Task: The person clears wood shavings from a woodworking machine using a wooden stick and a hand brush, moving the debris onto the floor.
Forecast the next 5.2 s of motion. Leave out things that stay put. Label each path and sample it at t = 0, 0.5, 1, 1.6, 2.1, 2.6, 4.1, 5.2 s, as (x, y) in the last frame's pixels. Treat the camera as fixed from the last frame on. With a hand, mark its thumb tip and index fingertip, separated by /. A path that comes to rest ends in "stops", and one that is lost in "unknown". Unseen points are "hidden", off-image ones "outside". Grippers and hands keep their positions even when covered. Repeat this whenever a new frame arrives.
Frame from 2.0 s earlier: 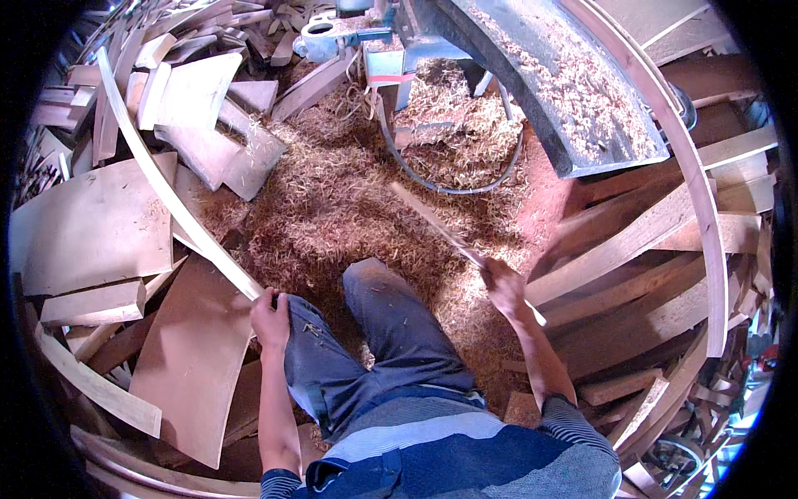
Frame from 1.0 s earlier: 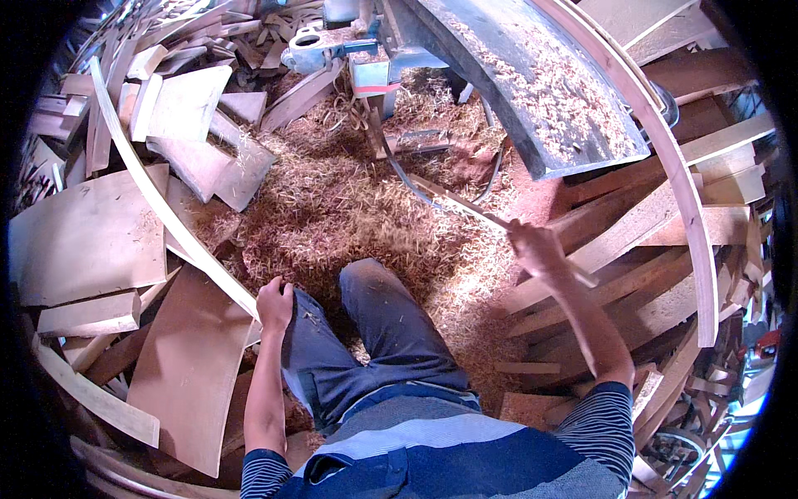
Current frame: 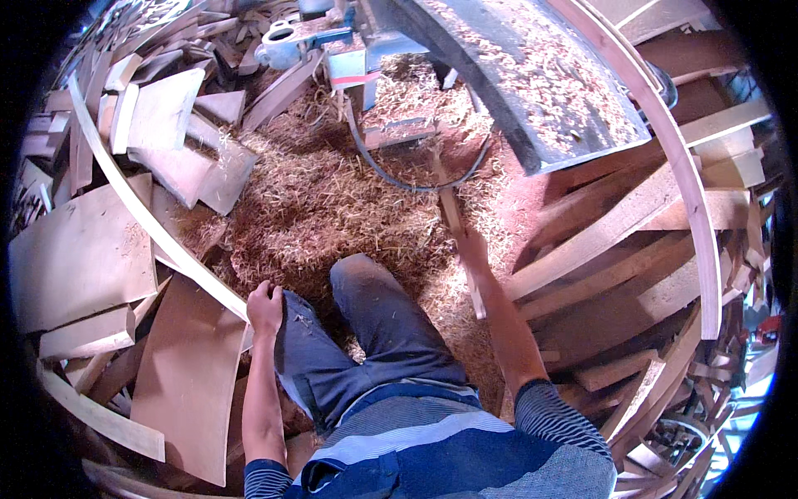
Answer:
short flat wooden stick: (458, 230) (466, 227) (502, 277) (481, 200) (458, 159) (501, 176) (479, 152) (457, 192)
left hand: (279, 284)/(272, 280) (280, 286)/(274, 283) (279, 287)/(272, 283) (274, 295)/(269, 297) (277, 299)/(270, 298) (280, 297)/(272, 297) (295, 290)/(287, 287) (289, 289)/(283, 290)
right hand: (460, 228)/(462, 237) (466, 248)/(468, 249) (526, 314)/(532, 315) (493, 225)/(505, 232) (446, 152)/(452, 152) (509, 191)/(521, 193) (501, 176)/(513, 182) (464, 210)/(469, 208)

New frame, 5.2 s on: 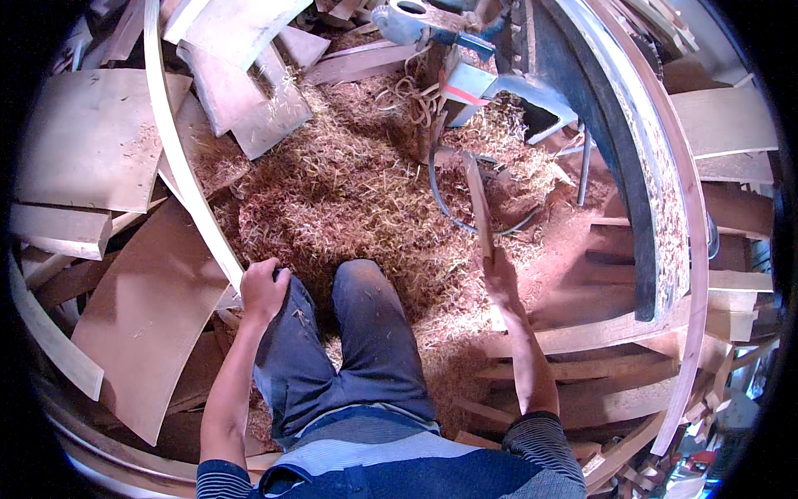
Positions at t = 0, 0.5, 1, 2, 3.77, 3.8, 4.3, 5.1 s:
short flat wooden stick: (485, 237) (467, 266) (449, 205) (470, 198) (528, 186) (526, 182) (553, 223) (550, 212)
right hand: (486, 257)/(489, 256) (469, 303)/(476, 283) (446, 180)/(447, 172) (468, 180)/(469, 175) (526, 207)/(524, 207) (527, 193)/(525, 193) (565, 249)/(561, 241) (557, 224)/(560, 226)

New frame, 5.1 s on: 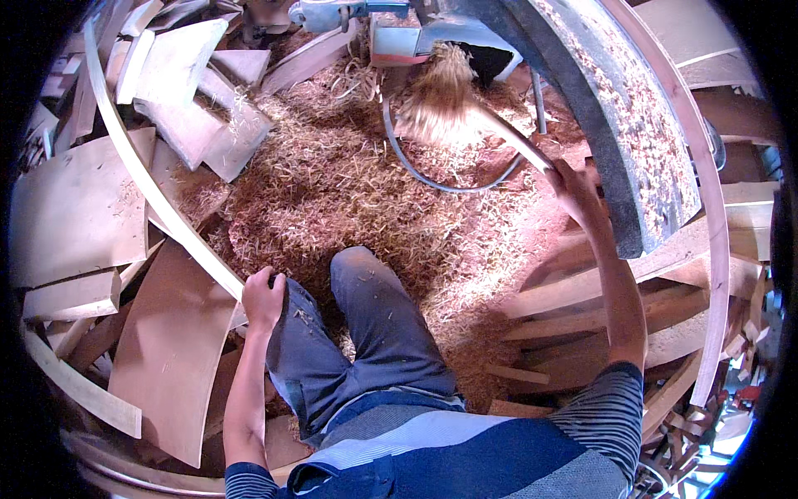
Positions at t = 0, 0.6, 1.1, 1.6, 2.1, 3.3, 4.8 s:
short flat wooden stick: (536, 157) (500, 119) (509, 122) (531, 174) (481, 91) (514, 123) (536, 164)
right hand: (546, 169)/(550, 170) (493, 116)/(499, 116) (519, 145)/(525, 145) (548, 189)/(551, 187) (484, 112)/(485, 107) (551, 197)/(555, 192) (545, 175)/(548, 172)

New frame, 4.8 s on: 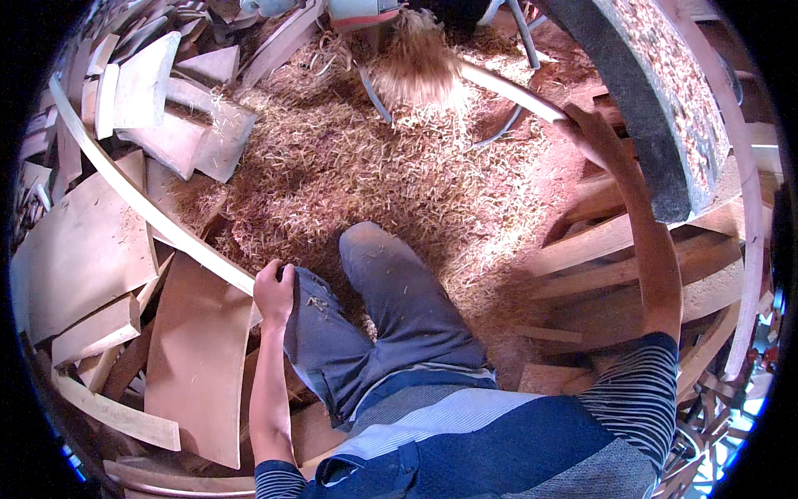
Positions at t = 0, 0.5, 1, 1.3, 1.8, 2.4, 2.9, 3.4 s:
short flat wooden stick: (539, 106) (468, 60) (523, 164) (520, 178) (534, 168) (513, 140) (490, 127) (466, 109)
right hand: (551, 118)/(554, 114) (481, 68)/(490, 67) (553, 199)/(561, 197) (526, 198)/(537, 201) (548, 196)/(557, 197) (525, 165)/(534, 164) (499, 141)/(495, 135) (467, 120)/(470, 117)

